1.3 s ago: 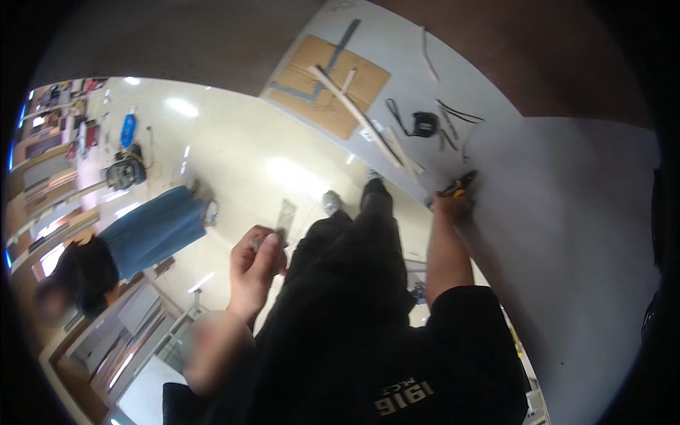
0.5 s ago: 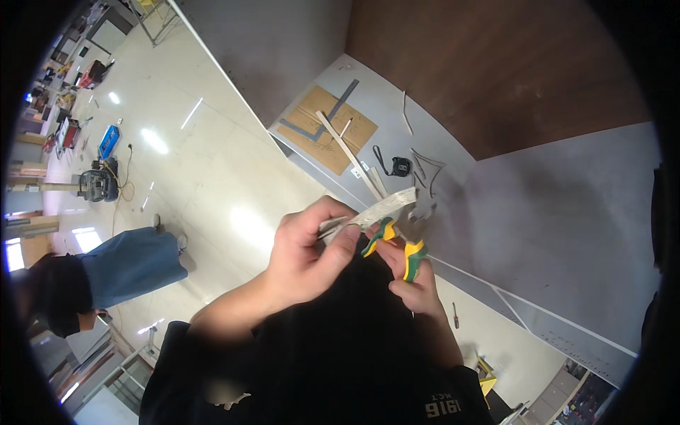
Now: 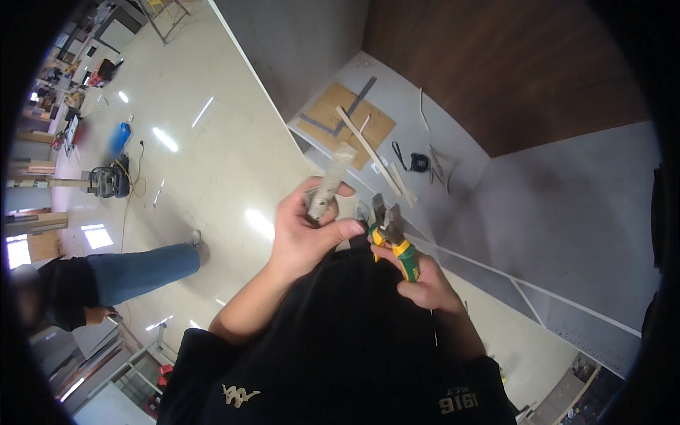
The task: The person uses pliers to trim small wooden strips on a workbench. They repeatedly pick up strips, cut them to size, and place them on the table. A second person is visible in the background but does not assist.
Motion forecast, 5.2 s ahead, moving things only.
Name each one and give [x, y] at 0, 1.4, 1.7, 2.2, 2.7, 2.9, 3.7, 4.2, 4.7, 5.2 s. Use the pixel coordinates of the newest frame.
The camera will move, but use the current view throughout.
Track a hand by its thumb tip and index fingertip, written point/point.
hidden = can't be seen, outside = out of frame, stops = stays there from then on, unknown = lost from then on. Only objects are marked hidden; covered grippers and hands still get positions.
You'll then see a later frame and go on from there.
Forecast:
yellow and green pliers: [391, 236] [362, 169] [283, 218] [258, 273] [290, 286] [288, 288] [316, 268] [324, 265] [302, 271] [286, 280]
bunch of short wood-look strips: [325, 195] [306, 142] [207, 224] [186, 291] [224, 308] [223, 315] [244, 318] [256, 313] [233, 314] [220, 306]
left hand: [359, 231]/[348, 196] [309, 147]/[318, 157] [216, 229]/[221, 224] [195, 300]/[195, 290] [235, 316]/[231, 311] [233, 322]/[230, 314] [256, 328]/[249, 317] [267, 321]/[264, 311] [237, 317]/[247, 308] [221, 311]/[234, 311]
right hand: [404, 284]/[378, 246] [351, 237]/[344, 205] [301, 267]/[286, 238] [291, 317]/[255, 287] [318, 327]/[300, 325] [317, 324]/[295, 326] [318, 294]/[306, 281] [313, 278]/[306, 266] [302, 279]/[285, 261] [308, 321]/[286, 306]

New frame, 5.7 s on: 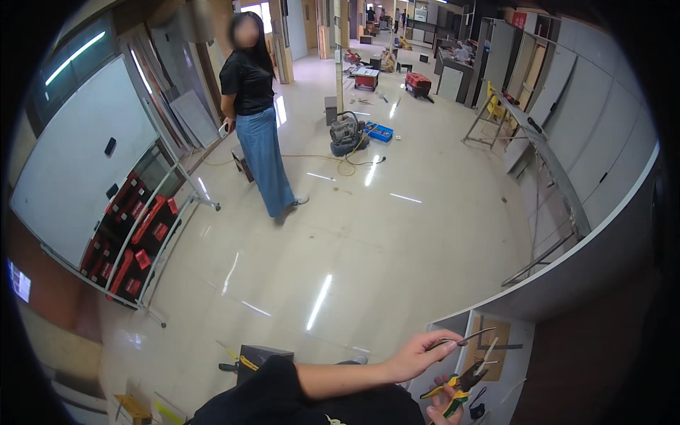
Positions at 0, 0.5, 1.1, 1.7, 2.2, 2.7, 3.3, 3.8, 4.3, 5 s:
yellow and green pliers: [460, 387] [450, 382] [457, 388] [463, 389] [466, 387] [465, 385] [466, 381] [464, 382] [435, 384] [415, 375]
bunch of short wood-look strips: [452, 341] [444, 348] [450, 361] [455, 361] [457, 361] [455, 358] [452, 354] [452, 356] [439, 344] [417, 351]
left hand: [453, 350]/[462, 344] [450, 352]/[451, 347] [452, 372]/[453, 369] [458, 370]/[457, 366] [459, 370]/[461, 364] [457, 368]/[461, 363] [455, 362]/[458, 356] [454, 364]/[455, 359] [448, 351]/[439, 348] [427, 354]/[422, 353]
right hand: [427, 411]/[443, 385] [426, 405]/[437, 379] [429, 422]/[434, 399] [438, 416]/[442, 396] [441, 415]/[445, 396] [442, 415]/[442, 396] [444, 410]/[444, 394] [443, 411]/[444, 395] [437, 400]/[437, 393] [414, 384]/[422, 376]

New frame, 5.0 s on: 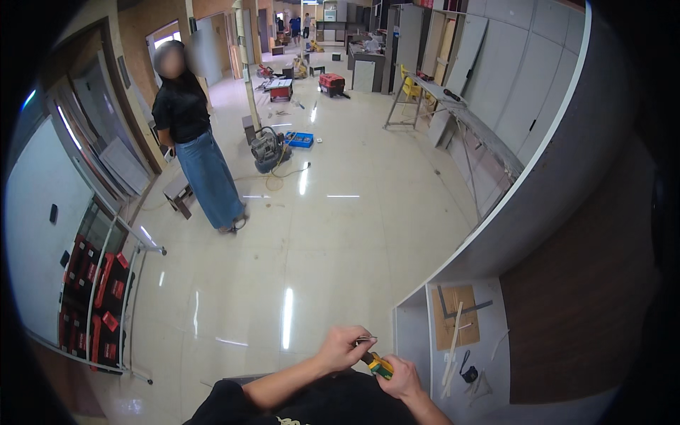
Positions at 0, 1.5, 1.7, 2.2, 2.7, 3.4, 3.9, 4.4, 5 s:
yellow and green pliers: [375, 362] [424, 355] [438, 374] hidden hidden hidden hidden hidden hidden
bunch of short wood-look strips: [363, 340] [381, 309] [377, 321] [402, 322] [431, 342] [426, 350] [427, 347] [425, 351] [397, 340]
left hand: [373, 340]/[368, 340] [387, 304]/[393, 305] [384, 316]/[390, 318] [414, 321]/[414, 330] [441, 340]/[438, 346] [427, 348]/[425, 354] [429, 344]/[427, 351] [432, 347]/[431, 354] [403, 339]/[406, 341]
right hand: [378, 371]/[383, 361] [409, 366]/[405, 366] [419, 383]/[414, 386] [433, 373]/[427, 376] [442, 377]/[436, 379] [437, 404]/[431, 405] [438, 402]/[434, 409] [439, 409]/[435, 413] [455, 381]/[451, 384]

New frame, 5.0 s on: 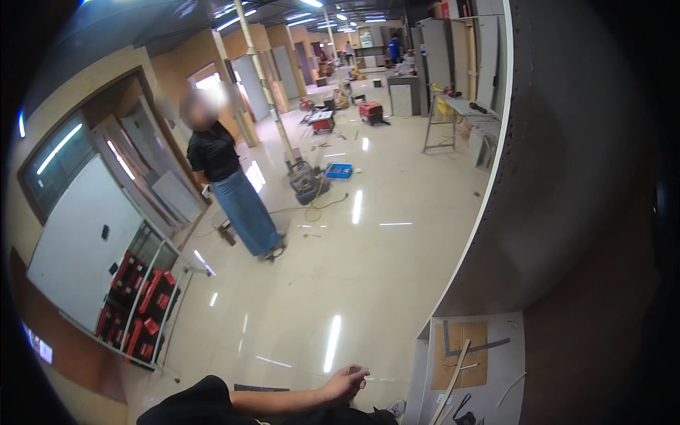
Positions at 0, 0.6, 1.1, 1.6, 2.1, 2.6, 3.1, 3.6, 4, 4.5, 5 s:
bunch of short wood-look strips: [358, 371] [369, 377] [344, 361] [347, 362] [331, 365] [298, 356] [292, 354] [307, 367] [293, 379] [299, 403] [328, 418]
left hand: [364, 371]/[368, 374] [370, 381]/[374, 386] [343, 364]/[356, 364] [351, 364]/[362, 364] [342, 369]/[353, 366] [293, 342]/[314, 347] [288, 356]/[307, 357] [298, 365]/[312, 368] [288, 351]/[316, 375] [288, 407]/[323, 373] [321, 415]/[323, 423]
right hand: [452, 424]/outside [383, 377]/[372, 378] [355, 355]/[355, 348] [351, 359]/[354, 353] [336, 365]/[341, 360] [331, 374]/[339, 364] [310, 380]/[317, 376] [307, 377]/[315, 377] [301, 384]/[313, 370] [304, 407]/[306, 398] [331, 419]/[335, 414]

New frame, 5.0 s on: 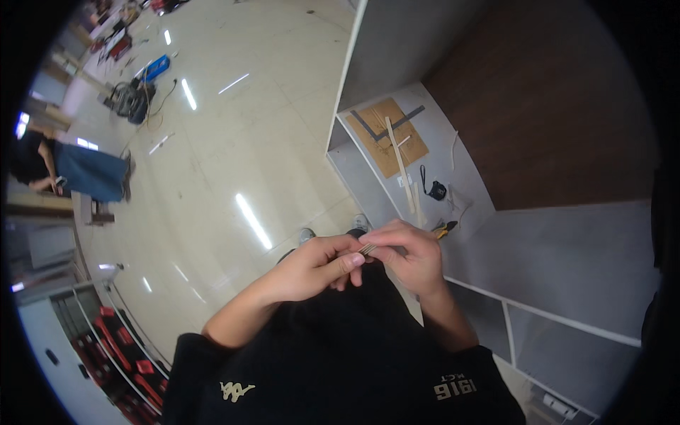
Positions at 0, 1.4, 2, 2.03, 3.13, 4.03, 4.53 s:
bunch of short wood-look strips: [367, 251] [442, 184] [457, 180] [456, 180] [433, 170] [443, 170] [445, 171]
left hand: [357, 255]/[365, 264] [432, 171]/[436, 184] [453, 169]/[454, 185] [453, 169]/[453, 185] [431, 182]/[426, 166] [439, 164]/[438, 184] [440, 169]/[435, 191]
right hand: [370, 248]/[371, 237] [447, 171]/[450, 162] [462, 175]/[472, 166] [460, 174]/[470, 166] [438, 171]/[445, 157] [447, 176]/[451, 158] [453, 177]/[454, 161]

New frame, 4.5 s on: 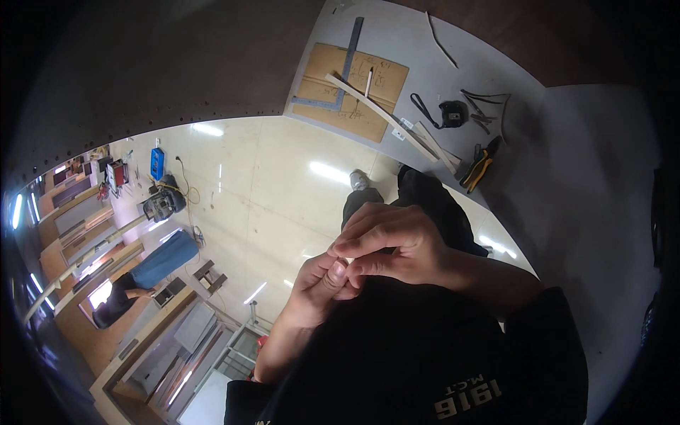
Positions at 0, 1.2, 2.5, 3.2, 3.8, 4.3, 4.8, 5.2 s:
bunch of short wood-look strips: [346, 261] [313, 243] [281, 280] [300, 245] [366, 210] [393, 184] [354, 200] [384, 207]
long pale wooden strip: [384, 113] [412, 79] [371, 58] stops
left hand: [338, 262]/[355, 280] [310, 249]/[329, 261] [280, 280]/[279, 291] [298, 248]/[296, 250] [365, 209]/[362, 215] [392, 185]/[397, 196] [355, 201]/[358, 211] [384, 207]/[385, 218]
right hand: [352, 279]/[341, 257] [449, 98]/[447, 95] [398, 151]/[398, 143] [403, 147]/[400, 135] [407, 151]/[405, 139] [399, 152]/[393, 143] [481, 147]/[489, 144] [469, 155]/[477, 150]

